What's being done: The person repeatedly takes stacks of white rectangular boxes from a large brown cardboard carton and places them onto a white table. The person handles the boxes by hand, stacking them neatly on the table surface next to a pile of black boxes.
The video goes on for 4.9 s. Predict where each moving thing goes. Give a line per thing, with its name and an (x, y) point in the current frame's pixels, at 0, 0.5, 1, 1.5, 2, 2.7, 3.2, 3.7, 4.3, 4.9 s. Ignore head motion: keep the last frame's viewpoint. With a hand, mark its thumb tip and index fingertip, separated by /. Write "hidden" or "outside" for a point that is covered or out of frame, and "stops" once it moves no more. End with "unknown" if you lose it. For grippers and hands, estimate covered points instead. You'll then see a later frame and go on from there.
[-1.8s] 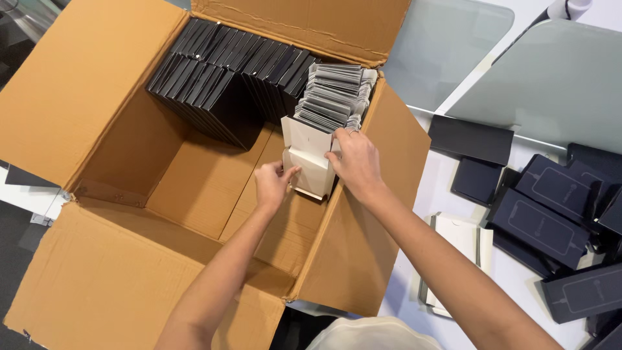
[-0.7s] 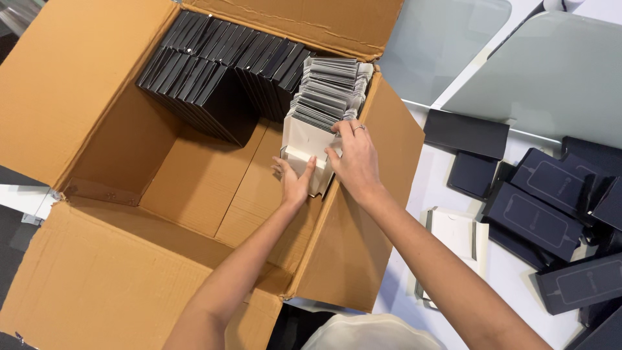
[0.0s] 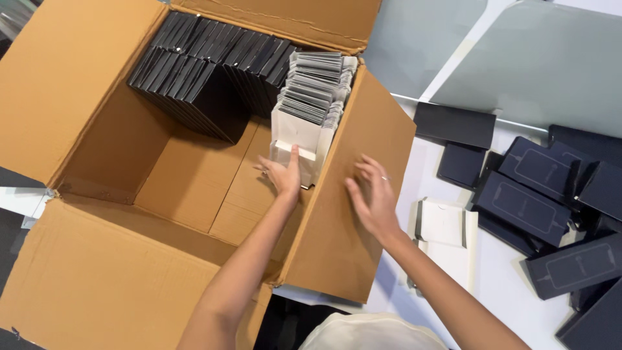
white cardboard box insert: (446, 245) (446, 245) (447, 257) (448, 258) (460, 260) (471, 238) (412, 155) (273, 120) (293, 131) (288, 142)
left hand: (297, 144)/(255, 154) (418, 237)/(417, 223) (421, 265)/(418, 260) (419, 263)/(416, 256) (430, 271)/(423, 261) (444, 257)/(427, 239) (367, 190)/(355, 165) (247, 143)/(245, 123) (273, 145)/(265, 129) (276, 153)/(267, 147)
right hand: (349, 181)/(359, 165) (471, 266)/(480, 257) (474, 276)/(482, 274) (480, 279)/(484, 276) (498, 277)/(500, 277) (510, 268)/(514, 264) (438, 207)/(452, 184) (299, 153)/(310, 135) (305, 140)/(317, 123) (302, 146)/(317, 134)

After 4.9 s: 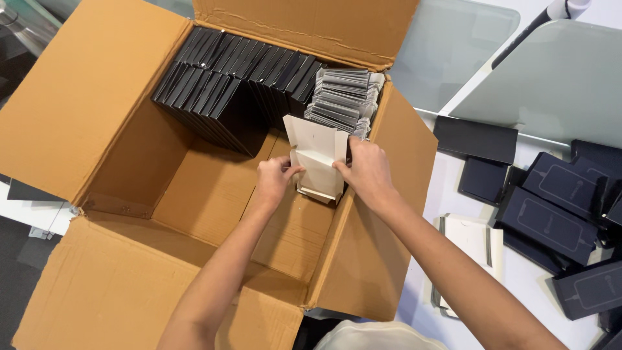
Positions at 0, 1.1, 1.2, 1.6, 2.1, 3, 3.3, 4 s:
white cardboard box insert: (471, 251) (471, 251) (471, 251) (471, 251) (471, 251) (478, 277) (472, 272) (478, 272)
left hand: (304, 167)/(293, 161) (318, 190)/(287, 160) (330, 194)/(283, 159) (345, 183)/(286, 161) (343, 179)/(285, 162) (472, 269)/(464, 258) (448, 280)/(443, 267) (454, 282)/(447, 276)
right hand: (335, 163)/(349, 151) (348, 152)/(351, 134) (349, 153)/(352, 136) (351, 167)/(367, 148) (400, 229)/(404, 222) (506, 292)/(510, 288) (499, 297)/(506, 291) (511, 294)/(515, 294)

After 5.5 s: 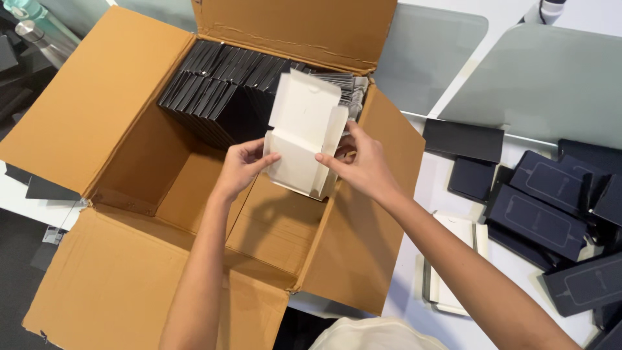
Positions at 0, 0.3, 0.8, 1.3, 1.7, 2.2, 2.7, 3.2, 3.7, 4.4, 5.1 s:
white cardboard box insert: (304, 134) (300, 144) (304, 146) (303, 150) (306, 153) (308, 157) stops
left hand: (277, 156)/(277, 140) (279, 164)/(279, 153) (291, 160)/(283, 151) (292, 162)/(277, 152) (292, 164)/(282, 156) (292, 170)/(282, 161) (313, 171)/(292, 154) (313, 176)/(273, 148) (415, 220)/(413, 211) (426, 266)/(424, 261) (429, 266)/(426, 265)
right hand: (321, 157)/(338, 123) (316, 150)/(327, 141) (323, 143)/(335, 126) (320, 147)/(333, 135) (326, 138)/(331, 130) (331, 139)/(332, 140) (336, 140)/(338, 133) (409, 198)/(410, 194) (467, 252)/(470, 246) (478, 285)/(485, 284) (490, 286)/(494, 289)

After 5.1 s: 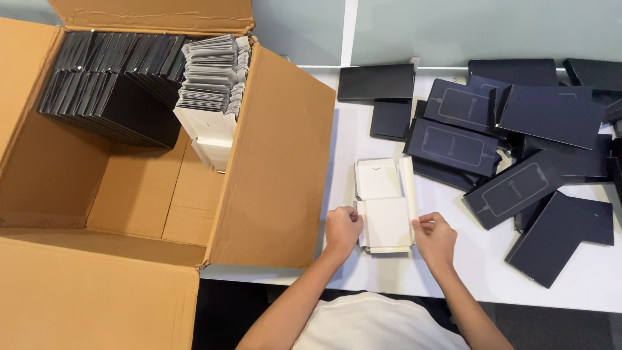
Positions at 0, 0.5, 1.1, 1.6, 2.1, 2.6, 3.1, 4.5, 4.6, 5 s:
white cardboard box insert: (386, 205) (376, 174) (207, 108) (189, 125) (202, 133) (206, 142) stops
white cardboard box insert: hidden hidden (363, 200) (363, 200) (363, 200) (363, 200) (363, 200) (363, 200) (363, 200) (379, 212)
left hand: (358, 217)/(357, 216) (342, 193)/(338, 190) (156, 132)/(152, 124) (172, 142)/(169, 137) (190, 144)/(187, 143) (197, 153)/(196, 153) (198, 153)/(190, 152) (221, 154)/(209, 137) (266, 174)/(261, 156) (353, 223)/(349, 215)
right hand: (415, 221)/(420, 223) (404, 197)/(414, 188) (236, 169)/(245, 141) (192, 130)/(202, 100) (208, 124)/(212, 104) (213, 123)/(213, 106) (222, 119)/(221, 107) (363, 197)/(368, 189) (377, 201)/(382, 194) (406, 225)/(415, 215)

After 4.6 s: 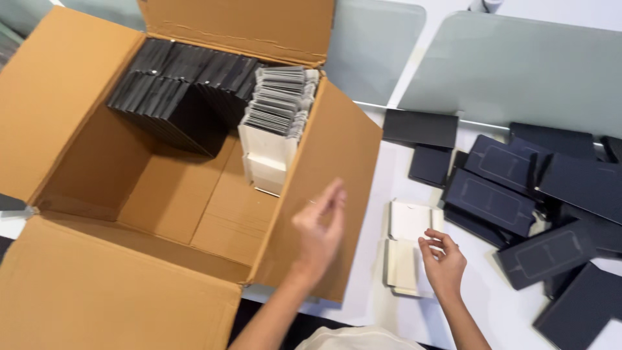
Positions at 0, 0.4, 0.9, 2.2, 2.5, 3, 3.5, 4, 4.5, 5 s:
white cardboard box insert: (410, 247) (418, 250) (418, 247) (381, 166) (282, 126) (261, 139) (265, 151) (267, 166) (267, 162) (267, 156)
left hand: (340, 201)/(337, 182) (393, 257)/(389, 248) (389, 255)/(388, 254) (329, 191)/(326, 185) (232, 148)/(228, 139) (241, 151)/(237, 149) (252, 157)/(251, 156) (252, 167)/(251, 167) (263, 165)/(253, 162) (274, 160)/(251, 164)
right hand: (422, 239)/(428, 233) (442, 267)/(452, 258) (442, 270)/(448, 266) (400, 203)/(406, 190) (313, 178)/(318, 159) (272, 145)/(283, 129) (279, 152)/(286, 137) (283, 145)/(287, 139) (290, 142)/(291, 140) (285, 138)/(288, 136)

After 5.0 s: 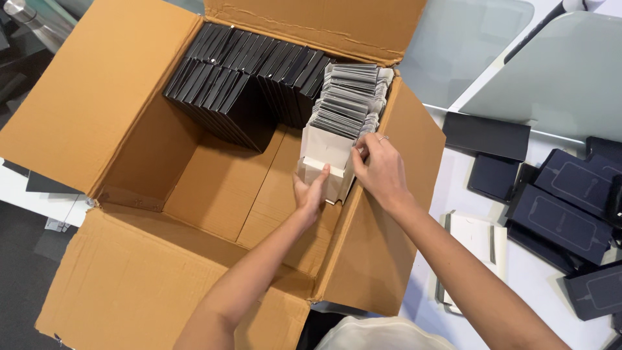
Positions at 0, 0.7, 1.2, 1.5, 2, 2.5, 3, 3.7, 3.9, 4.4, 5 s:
white cardboard box insert: (477, 253) (477, 253) (477, 253) (477, 253) (477, 253) (477, 253) (477, 253) (477, 253) (477, 253) (473, 271) (471, 268)
left hand: (328, 167)/(299, 167) (327, 166)/(298, 172) (328, 166)/(295, 178) (331, 168)/(297, 177) (330, 164)/(299, 174) (330, 163)/(301, 174) (335, 166)/(298, 175) (341, 168)/(291, 157) (418, 231)/(384, 198) (445, 278)/(444, 266) (440, 277)/(437, 270)
right hand: (355, 150)/(360, 149) (362, 148)/(363, 144) (368, 151)/(371, 146) (347, 151)/(352, 139) (346, 145)/(349, 141) (349, 148)/(351, 143) (358, 155)/(363, 145) (439, 216)/(446, 203) (477, 258)/(484, 248) (499, 299)/(505, 300) (502, 298)/(506, 296)

